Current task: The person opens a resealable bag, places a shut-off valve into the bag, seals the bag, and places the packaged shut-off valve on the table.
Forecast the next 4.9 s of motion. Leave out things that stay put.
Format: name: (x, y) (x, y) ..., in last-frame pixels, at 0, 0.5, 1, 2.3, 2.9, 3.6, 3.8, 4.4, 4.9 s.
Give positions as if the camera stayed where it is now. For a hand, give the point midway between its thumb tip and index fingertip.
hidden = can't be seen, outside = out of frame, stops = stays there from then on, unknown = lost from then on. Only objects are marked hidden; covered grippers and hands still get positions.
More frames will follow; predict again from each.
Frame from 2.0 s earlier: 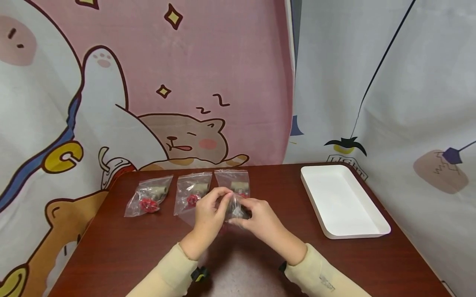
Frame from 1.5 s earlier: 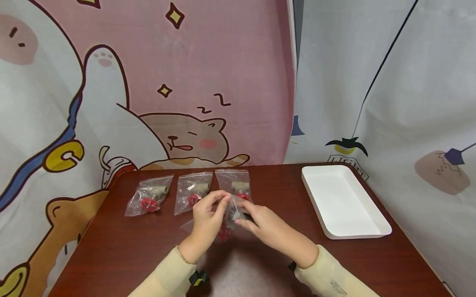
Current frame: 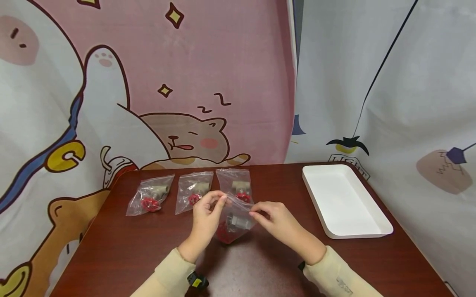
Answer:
left hand: (232, 198) (236, 196) (242, 201) stops
right hand: (255, 215) (256, 213) (250, 205) (246, 207) (246, 206) (246, 206) (245, 205) (245, 206) (252, 209)

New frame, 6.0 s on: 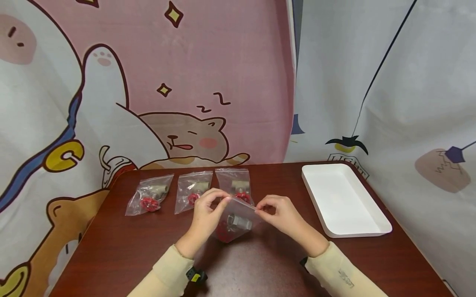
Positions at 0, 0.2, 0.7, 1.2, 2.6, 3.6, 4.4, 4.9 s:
clear resealable plastic bag: (236, 219) (236, 218) (235, 218) (234, 218) (239, 225) (244, 227) (265, 211) (276, 197)
metal shut-off valve with red handwheel: (233, 225) (233, 225) (232, 225) (232, 225) (236, 228) (240, 232) (260, 218) (275, 204)
left hand: (236, 198) (236, 198) (233, 196) (232, 196) (234, 219) (242, 215) (258, 201) (270, 190)
right hand: (261, 212) (261, 212) (267, 214) (269, 215) (271, 214) (291, 213) (389, 213) (395, 219)

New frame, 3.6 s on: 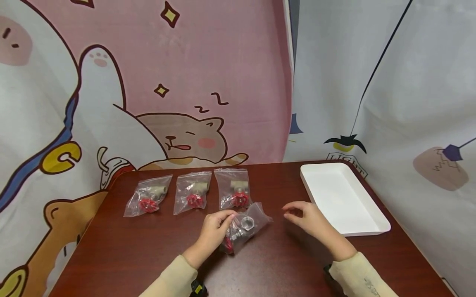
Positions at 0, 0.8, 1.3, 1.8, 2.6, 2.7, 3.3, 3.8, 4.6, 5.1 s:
clear resealable plastic bag: (243, 228) (263, 211) (274, 197) (275, 199) (280, 201) (280, 201) (278, 196) (271, 195) stops
metal shut-off valve with red handwheel: (239, 233) (259, 219) (273, 204) (276, 203) (281, 206) (282, 206) (281, 202) (277, 199) stops
left hand: (241, 215) (257, 201) (269, 190) (272, 191) (281, 193) (285, 195) (285, 204) (276, 199) (275, 198) (287, 204)
right hand: (290, 213) (388, 212) (394, 218) stops

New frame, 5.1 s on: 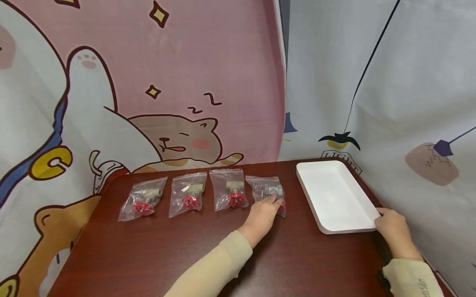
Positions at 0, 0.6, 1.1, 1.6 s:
left hand: (283, 203) (280, 193) (279, 190) unknown

